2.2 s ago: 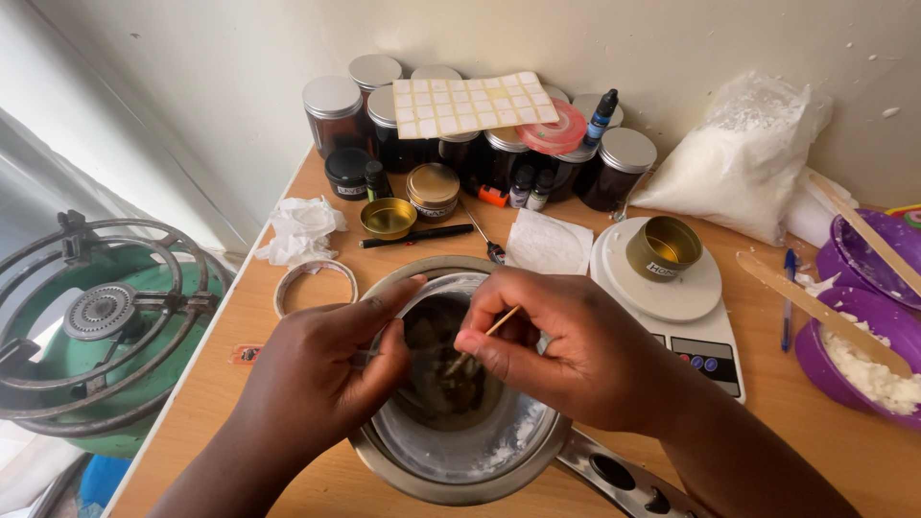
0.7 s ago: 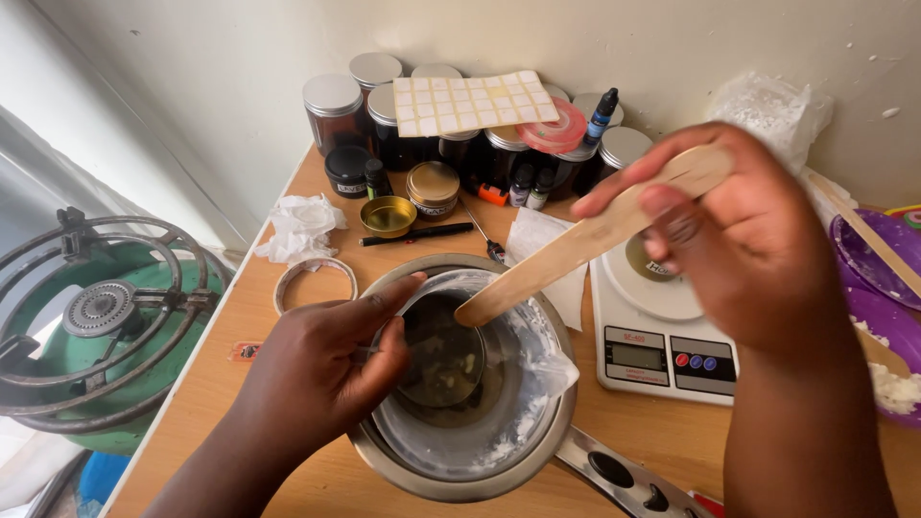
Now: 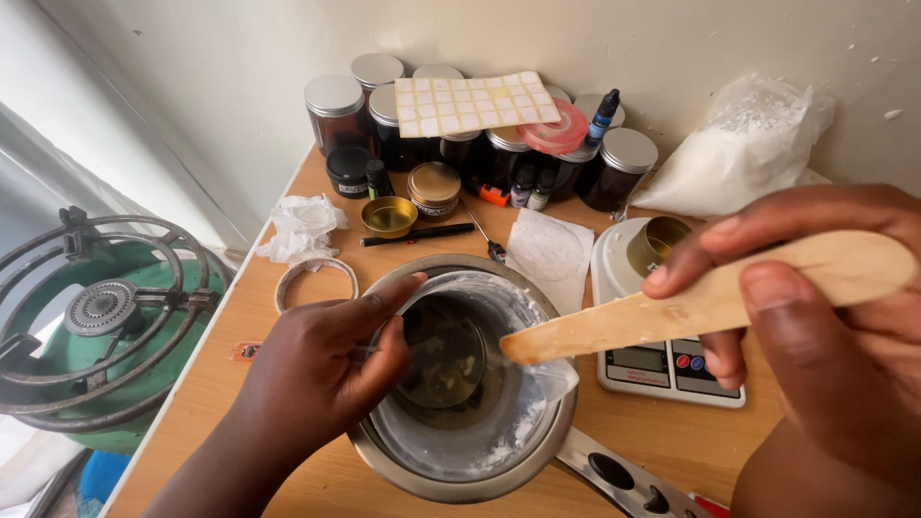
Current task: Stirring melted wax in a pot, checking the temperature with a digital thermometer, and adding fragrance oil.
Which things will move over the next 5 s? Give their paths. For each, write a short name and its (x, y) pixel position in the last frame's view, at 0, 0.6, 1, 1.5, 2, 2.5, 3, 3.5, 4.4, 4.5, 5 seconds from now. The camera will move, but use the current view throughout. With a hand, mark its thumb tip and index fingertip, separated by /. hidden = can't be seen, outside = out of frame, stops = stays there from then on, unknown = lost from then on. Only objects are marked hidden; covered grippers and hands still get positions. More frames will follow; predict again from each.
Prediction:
wooden stirring stick: (705, 299) (658, 320) (641, 320) (650, 316) (610, 327) (581, 345) (567, 337) (606, 319) (630, 346) (629, 338) (657, 393)
right hand: (762, 274)/(724, 243) (730, 366)/(679, 330) (698, 323)/(645, 320) (706, 325)/(664, 314) (654, 337)/(624, 332) (606, 360)/(573, 347) (602, 352)/(561, 339) (644, 335)/(606, 333) (671, 340)/(623, 331) (668, 324)/(629, 314) (690, 359)/(645, 368)

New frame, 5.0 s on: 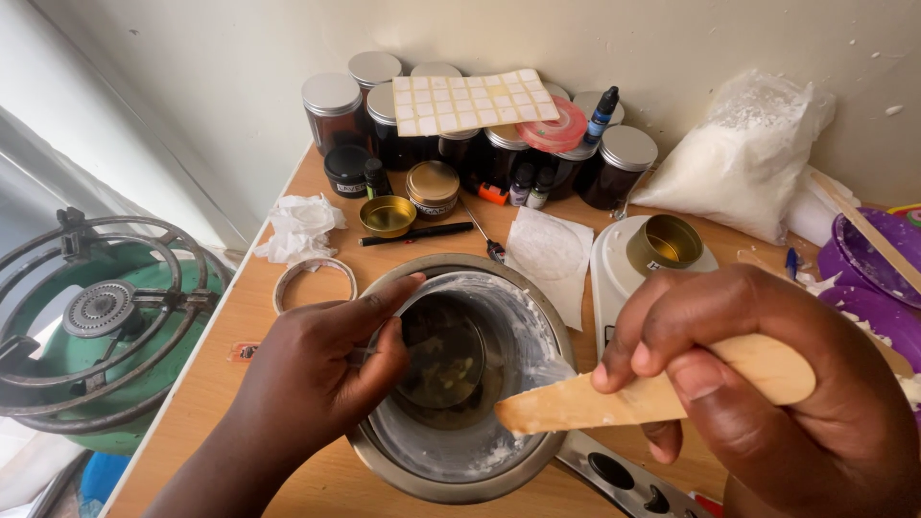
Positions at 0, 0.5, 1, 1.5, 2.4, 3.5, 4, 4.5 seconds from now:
wooden stirring stick: (655, 396) (671, 421) (561, 375) (503, 344) (510, 332) (476, 349) stops
right hand: (687, 361)/(642, 369) (717, 388)/(682, 401) (564, 391)/(530, 385) (503, 357)/(474, 352) (515, 336)/(487, 329) (479, 366)/(458, 347) stops

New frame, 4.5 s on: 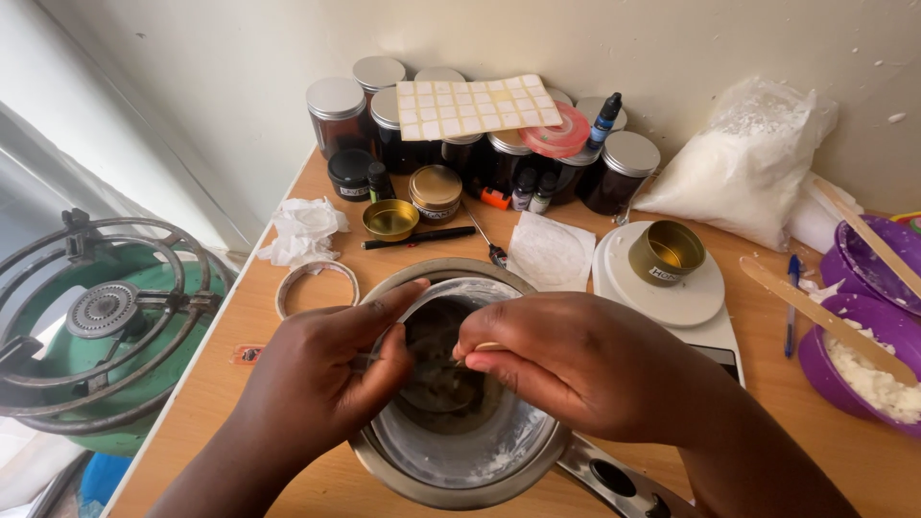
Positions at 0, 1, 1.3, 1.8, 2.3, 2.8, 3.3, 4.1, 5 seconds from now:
wooden stirring stick: (475, 351) (468, 359) (465, 358) (476, 342) (463, 366) (458, 354) (487, 322) (470, 355) (463, 366)
right hand: (477, 368)/(461, 352) (472, 376)/(455, 357) (470, 372)/(451, 361) (477, 355)/(467, 349) (467, 382)/(456, 376) (463, 362)/(445, 357) (494, 320)/(471, 309) (462, 344)/(446, 345) (457, 370)/(438, 368)

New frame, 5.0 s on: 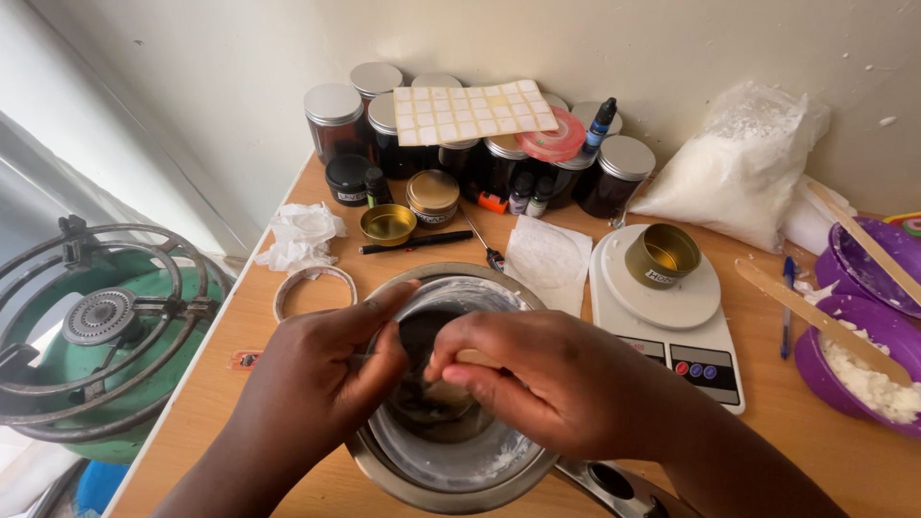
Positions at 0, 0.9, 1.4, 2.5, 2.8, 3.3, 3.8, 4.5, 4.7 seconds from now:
wooden stirring stick: (460, 370) (461, 359) (482, 316) (483, 318) (486, 310) (452, 378) (461, 353) (472, 320) (459, 371)
right hand: (455, 373)/(436, 372) (466, 352)/(434, 350) (477, 322)/(463, 311) (481, 317)/(462, 309) (493, 306)/(475, 293) (458, 376)/(438, 373) (485, 327)/(460, 315) (475, 329)/(461, 319) (461, 368)/(432, 368)

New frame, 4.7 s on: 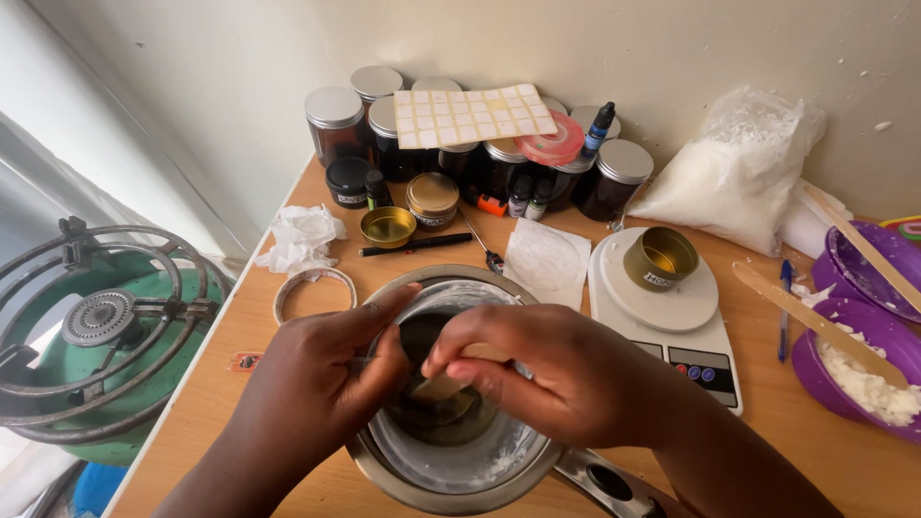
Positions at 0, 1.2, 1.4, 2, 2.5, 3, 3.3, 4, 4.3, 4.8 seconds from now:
wooden stirring stick: (459, 371) (475, 328) (462, 371) (475, 336) (474, 362) (481, 322) (492, 318) (484, 340) (490, 320) (459, 363)
clear plastic measuring jug: (459, 386) (460, 384) (458, 385) (461, 386) (459, 385) (461, 384) (460, 383) (451, 374) (443, 362) (444, 369)
left hand: (392, 340)/(419, 298) (396, 343)/(422, 299) (395, 344)/(421, 300) (398, 344)/(424, 302) (399, 341)/(419, 296) (398, 344)/(421, 298) (397, 345)/(422, 298) (379, 326)/(412, 296) (374, 312)/(401, 287) (378, 317)/(405, 295)
right hand: (461, 369)/(433, 368) (479, 325)/(470, 325) (461, 367)/(430, 365) (489, 328)/(457, 322) (461, 354)/(445, 351) (487, 311)/(468, 303) (493, 310)/(474, 313) (481, 321)/(461, 322) (484, 302)/(472, 302) (462, 333)/(442, 337)

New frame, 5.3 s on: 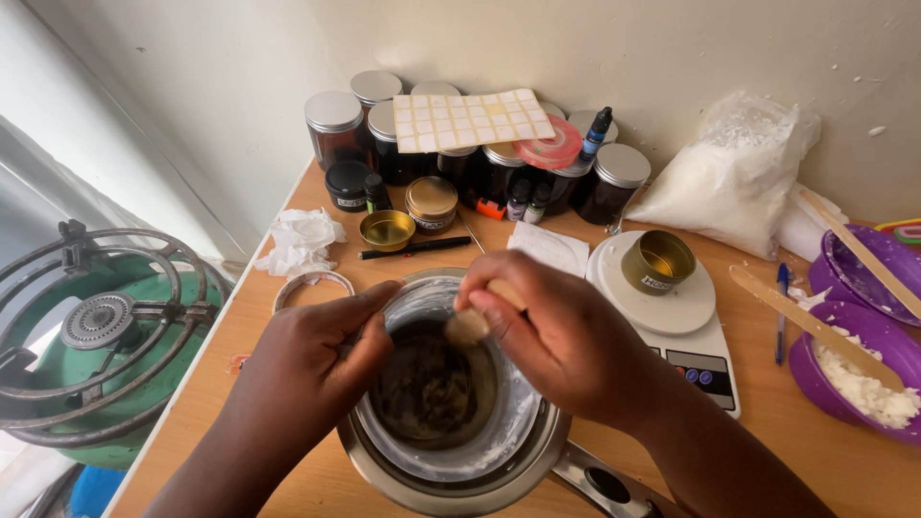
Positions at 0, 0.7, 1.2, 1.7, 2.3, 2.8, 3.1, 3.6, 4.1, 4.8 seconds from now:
wooden stirring stick: (484, 312) (472, 321) (462, 377) (466, 332) (481, 324) (472, 360) (472, 363) (494, 314) (554, 261) (613, 241)
right hand: (480, 302)/(465, 295) (480, 314)/(454, 309) (452, 364)/(436, 372) (483, 319)/(455, 310) (483, 304)/(466, 304) (461, 338)/(450, 335) (458, 353)/(445, 351) (496, 298)/(477, 288) (583, 201)/(580, 196) (679, 160)/(682, 158)

